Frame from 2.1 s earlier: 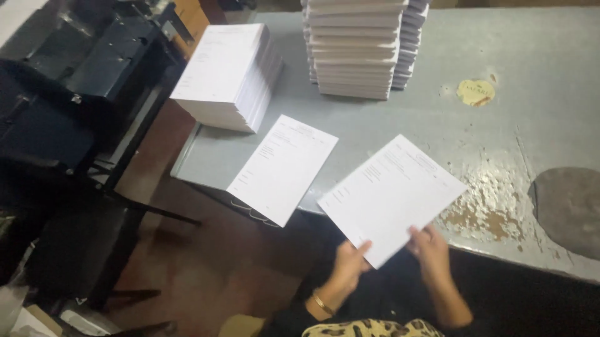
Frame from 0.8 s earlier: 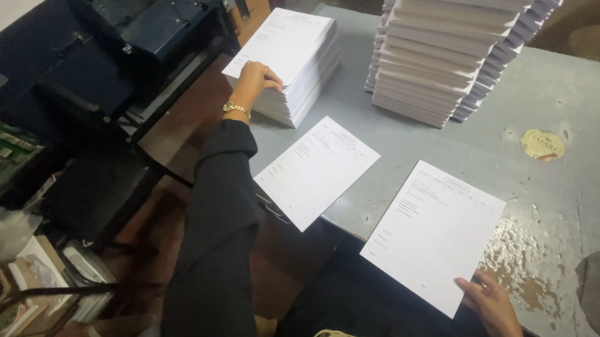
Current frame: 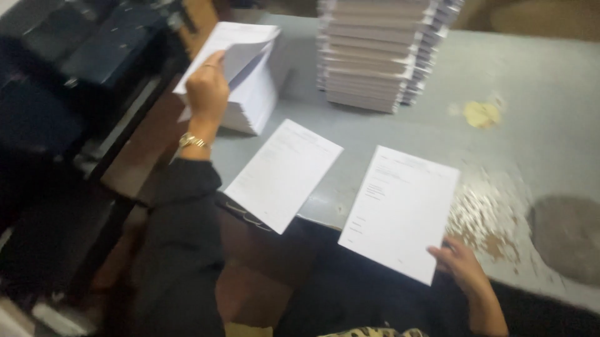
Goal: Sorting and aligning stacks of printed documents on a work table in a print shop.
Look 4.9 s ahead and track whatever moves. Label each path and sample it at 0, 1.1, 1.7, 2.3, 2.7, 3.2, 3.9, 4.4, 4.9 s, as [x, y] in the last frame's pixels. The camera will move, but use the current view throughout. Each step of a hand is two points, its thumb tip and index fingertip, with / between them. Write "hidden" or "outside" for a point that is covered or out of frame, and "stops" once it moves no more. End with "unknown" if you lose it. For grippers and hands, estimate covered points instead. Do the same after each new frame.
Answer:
bundle of printed forms: [401, 212] [398, 210] [383, 252] [408, 233] [413, 219] [411, 221] [408, 204] [390, 238] [413, 259]
thin batch of printed sheets: [228, 56] [397, 212] hidden hidden hidden hidden hidden hidden hidden
left hand: [218, 63]/[223, 51] [422, 271]/[426, 261] [339, 264]/[337, 255] [350, 233]/[349, 218] [368, 209]/[358, 192] [378, 192]/[352, 180] [359, 215]/[351, 205] [366, 269]/[360, 264] [362, 261]/[366, 267]
right hand: [429, 248]/[428, 240] [447, 237]/[431, 238] [379, 315]/[373, 293] [453, 265]/[452, 256] [454, 235]/[467, 224] [451, 230]/[475, 212] [439, 242]/[450, 232] [401, 274]/[397, 269] [439, 292]/[448, 286]

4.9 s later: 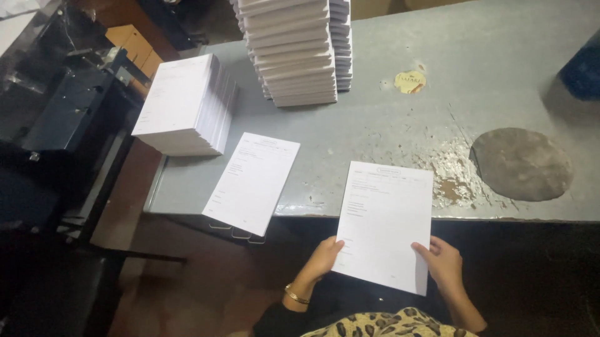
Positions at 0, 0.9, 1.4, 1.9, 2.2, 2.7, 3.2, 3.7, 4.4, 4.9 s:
bundle of printed forms: [385, 225] [384, 231] [386, 231] [384, 229] [379, 182] [377, 173] [368, 166] [366, 159] stops
left hand: [342, 241]/[348, 245] [342, 254]/[348, 253] [349, 256]/[349, 244] [349, 251]/[341, 242] [346, 207]/[330, 197] [375, 169]/[380, 166] [367, 169]/[375, 169] [374, 179]/[378, 168] [368, 178]/[372, 159] [366, 173]/[361, 151]
right hand: [414, 246]/[422, 240] [415, 251]/[412, 246] [419, 253]/[415, 249] [415, 250]/[417, 244] [403, 202]/[414, 198] [413, 180]/[407, 185] [364, 196]/[391, 155] [363, 204]/[388, 157] stops

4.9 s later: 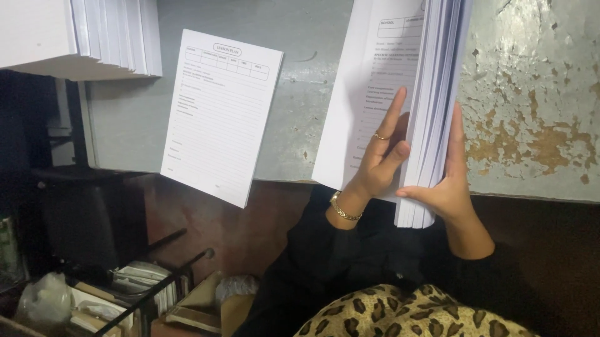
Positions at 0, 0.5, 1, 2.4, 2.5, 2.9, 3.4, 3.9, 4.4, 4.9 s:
left hand: [408, 146]/[403, 90] [410, 151]/[423, 109] [409, 143]/[424, 108] [412, 145]/[422, 110] [412, 144]/[421, 110] [407, 144]/[419, 107] [403, 134]/[416, 107] [415, 142]/[424, 108] [403, 133]/[409, 97] [415, 141]/[423, 103]

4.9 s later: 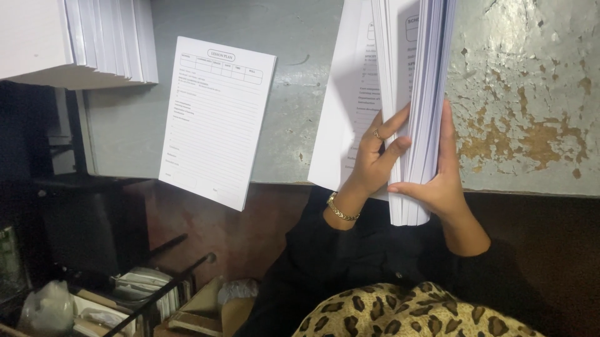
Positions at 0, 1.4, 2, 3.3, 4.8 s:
bundle of printed forms: [399, 101] [396, 106] [397, 106] [406, 116] [392, 116]
left hand: [406, 140]/[413, 103] [397, 132]/[391, 90] [406, 134]/[401, 94] [401, 137]/[407, 104] [396, 140]/[398, 106]
right hand: [382, 188]/[448, 101] [379, 190]/[446, 100] [378, 190]/[445, 99] [384, 209]/[460, 107] [369, 200]/[440, 112]

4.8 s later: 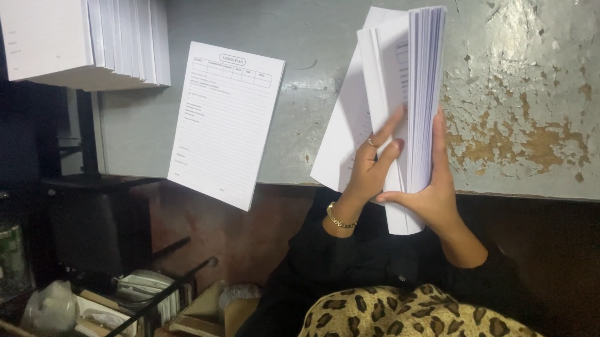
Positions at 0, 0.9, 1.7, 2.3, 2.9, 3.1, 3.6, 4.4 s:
left hand: [400, 141]/[402, 108] [398, 143]/[404, 114] [398, 142]/[399, 109] [408, 148]/[404, 115] [409, 149]/[405, 116] [404, 142]/[392, 100] [410, 148]/[405, 114] [405, 143]/[391, 103]

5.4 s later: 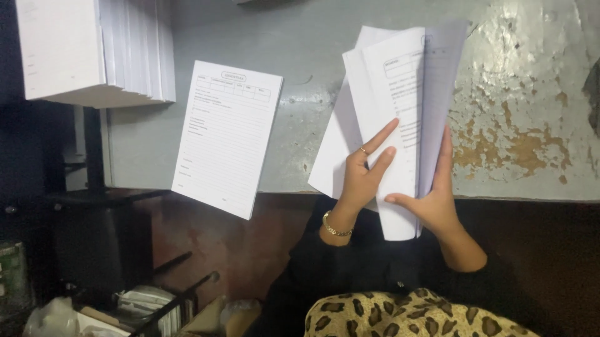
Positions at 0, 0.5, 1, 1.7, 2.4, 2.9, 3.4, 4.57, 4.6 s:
bundle of printed forms: [394, 131] [381, 130] stops
left hand: [396, 148]/[395, 119] [380, 150]/[381, 129] [395, 159]/[384, 130] [389, 155]/[379, 129] [392, 154]/[386, 130] stops
right hand: [385, 198]/[450, 125] [395, 178]/[408, 133] [390, 176]/[410, 128] [397, 176]/[416, 128] [392, 177]/[409, 129] stops

